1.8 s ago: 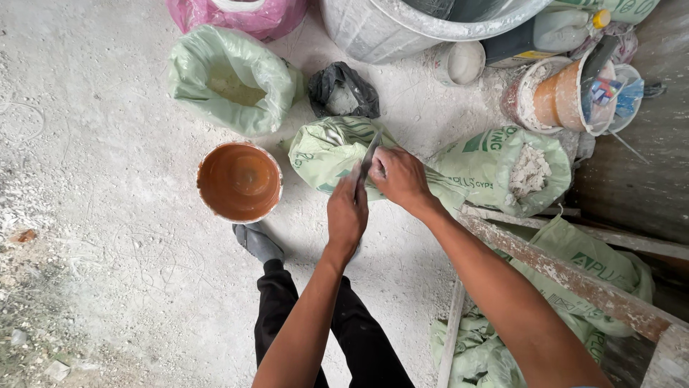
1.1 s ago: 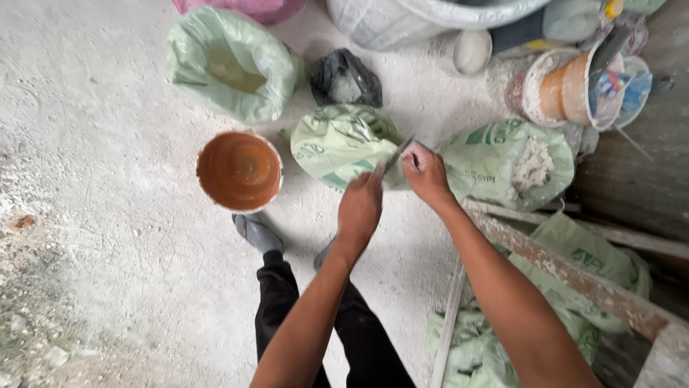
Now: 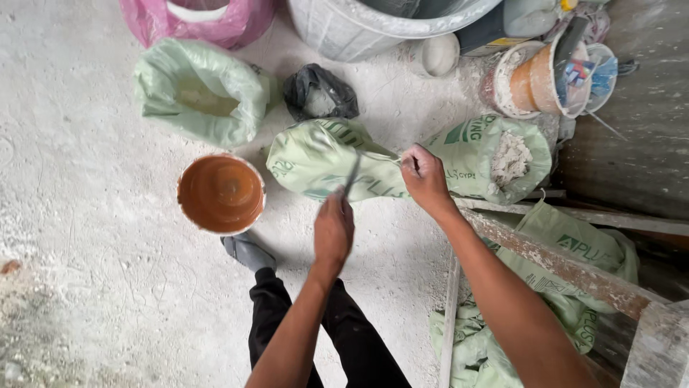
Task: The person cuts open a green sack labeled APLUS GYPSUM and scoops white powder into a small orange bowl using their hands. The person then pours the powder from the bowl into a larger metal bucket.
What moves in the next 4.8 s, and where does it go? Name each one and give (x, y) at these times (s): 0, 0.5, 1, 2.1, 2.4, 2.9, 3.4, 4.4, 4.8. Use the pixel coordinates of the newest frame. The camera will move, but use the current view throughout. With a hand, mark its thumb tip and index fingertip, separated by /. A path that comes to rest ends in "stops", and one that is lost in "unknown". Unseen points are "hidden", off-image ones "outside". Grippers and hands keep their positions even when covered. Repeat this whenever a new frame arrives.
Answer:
knife with black handle: (350, 183) (309, 155) (350, 182) (292, 198) (304, 189) (329, 180) (344, 175) outside (526, 176)
green APLUS gypsum sack: (332, 162) (352, 163) (343, 161) stops
white stitching string: (388, 160) (507, 193) (628, 226) (639, 203) (589, 201) (543, 193) (479, 182) (608, 252) outside
left hand: (347, 200)/(341, 186) (308, 167)/(304, 151) (349, 198)/(343, 179) (314, 215)/(300, 221) (322, 212)/(310, 212) (348, 197)/(329, 204) (362, 190)/(344, 197) outside outside/(577, 106)
right hand: (411, 157)/(410, 162) (586, 187)/(590, 202) outside (664, 189)/(653, 191) (603, 186)/(601, 197) (421, 177)/(429, 171) (506, 189)/(491, 186) (550, 214)/(529, 207) outside

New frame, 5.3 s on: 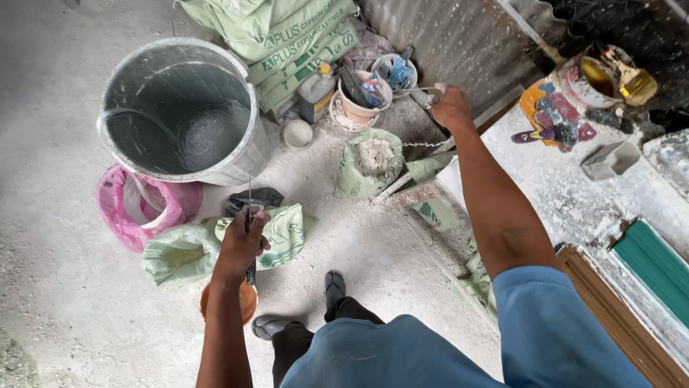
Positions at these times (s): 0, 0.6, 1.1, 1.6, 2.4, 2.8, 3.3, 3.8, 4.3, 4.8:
knife with black handle: (250, 226) (279, 235) (296, 234) (318, 226) (171, 293) (107, 303) (107, 212) (112, 205) stops
white stitching string: (431, 140) (430, 120) (419, 136) hidden hidden hidden hidden hidden hidden hidden
left hand: (264, 212)/(263, 212) (290, 217)/(290, 217) (305, 228)/(303, 221) (321, 234)/(316, 221) (191, 300)/(192, 290) (133, 307)/(129, 297) (123, 223)/(120, 219) (179, 237)/(174, 228) (256, 259)/(266, 239) (259, 250)/(257, 245)
right hand: (429, 91)/(433, 76) (420, 102)/(427, 82) (420, 105)/(423, 108) (429, 113)/(430, 107) (277, 229)/(274, 228) (229, 271)/(237, 268) (222, 287)/(224, 285) (271, 274)/(276, 270) (256, 258)/(267, 251) (277, 257)/(286, 251)

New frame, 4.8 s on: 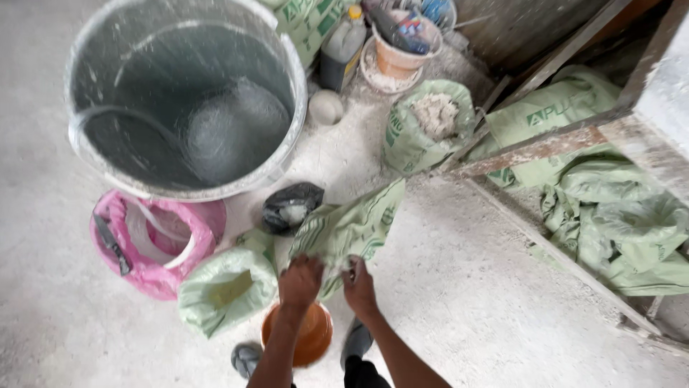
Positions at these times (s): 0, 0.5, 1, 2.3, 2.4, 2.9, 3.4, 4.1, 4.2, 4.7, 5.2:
green APLUS gypsum sack: (342, 235) (339, 246) (328, 250) (318, 280) (317, 276) (304, 265) (320, 262) (332, 258) (334, 254) (331, 254) (326, 251)
left hand: (322, 263)/(317, 257) (300, 259)/(297, 266) (297, 261)/(282, 264) (269, 292)/(279, 282) (277, 302)/(277, 297) (323, 278)/(285, 307) (288, 295)/(288, 292) (289, 306)/(303, 293) (291, 309)/(303, 297) (302, 253)/(298, 256) (276, 261)/(247, 278)
right hand: (343, 266)/(351, 256) (351, 246)/(370, 238) (377, 271)/(381, 267) (304, 268)/(281, 248) (294, 260)/(274, 244) (278, 229)/(274, 219) (286, 243)/(266, 243) (398, 245)/(393, 232) (403, 229)/(400, 221) (368, 221)/(365, 215) (365, 230)/(367, 219)

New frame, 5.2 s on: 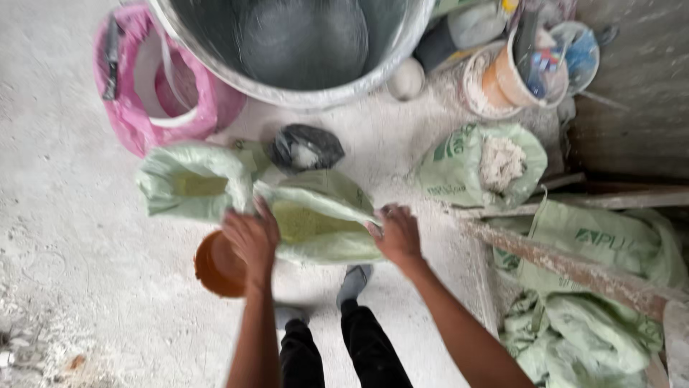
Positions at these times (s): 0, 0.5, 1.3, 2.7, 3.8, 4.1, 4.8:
small orange bowl: (227, 262) (227, 262) (227, 262) (227, 262) (227, 262) (240, 263) (340, 297)
left hand: (269, 197)/(230, 194) (254, 214)/(265, 222) (278, 161)/(277, 187) (294, 199)/(288, 201) (210, 256)/(203, 242) (208, 265)/(207, 264) (311, 285)/(305, 287)
right hand: (368, 226)/(377, 216) (379, 179)/(371, 185) (369, 226)/(363, 225) (355, 213)/(354, 216) (278, 275)/(284, 269) (271, 264)/(283, 259) (374, 303)/(375, 306)

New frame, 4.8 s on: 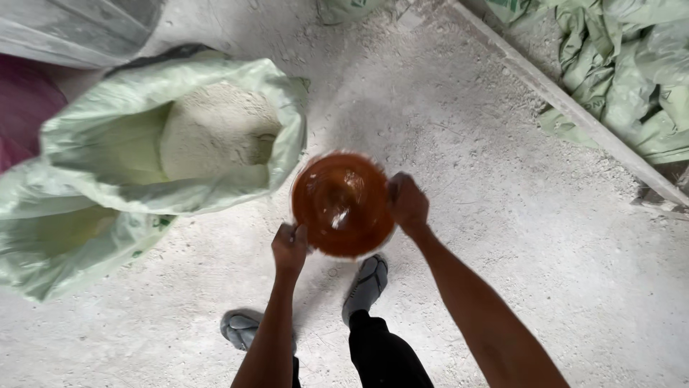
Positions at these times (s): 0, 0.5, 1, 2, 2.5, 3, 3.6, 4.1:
green APLUS gypsum sack: (178, 135) (178, 135) (178, 135) (235, 140) (230, 144) (218, 149) (228, 150) (222, 148)
small orange bowl: (343, 205) (362, 163) stops
left hand: (303, 219)/(301, 227) (329, 181)/(327, 186) (185, 167)/(179, 149) (173, 117)/(140, 57) (180, 115)/(175, 73) (173, 103)/(153, 64) (186, 103)/(165, 68) (164, 98)/(151, 70)
right hand: (386, 180)/(391, 183) (401, 136)/(405, 132) (269, 155)/(260, 142) (214, 122)/(232, 97) (224, 146)/(229, 144) (267, 107)/(241, 108) (270, 108)/(240, 102) (382, 117)/(348, 104)

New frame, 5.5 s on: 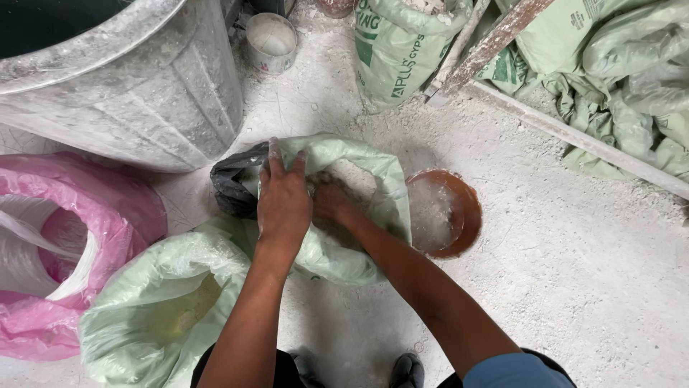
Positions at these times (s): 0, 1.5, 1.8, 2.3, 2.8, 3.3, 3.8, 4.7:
left hand: (304, 189)/(301, 152) (316, 151)/(312, 129) (311, 138)/(296, 111) (299, 154)/(284, 126) (309, 151)/(287, 127) (314, 152)/(294, 125) (317, 179)/(310, 143) (300, 185)/(313, 150)
right hand: (312, 206)/(313, 190) (343, 172)/(325, 173) (342, 160)/(319, 166) (330, 157)/(315, 161) (468, 161)/(444, 160) (454, 172)/(441, 178) (329, 207)/(330, 171) (316, 170)/(324, 161)

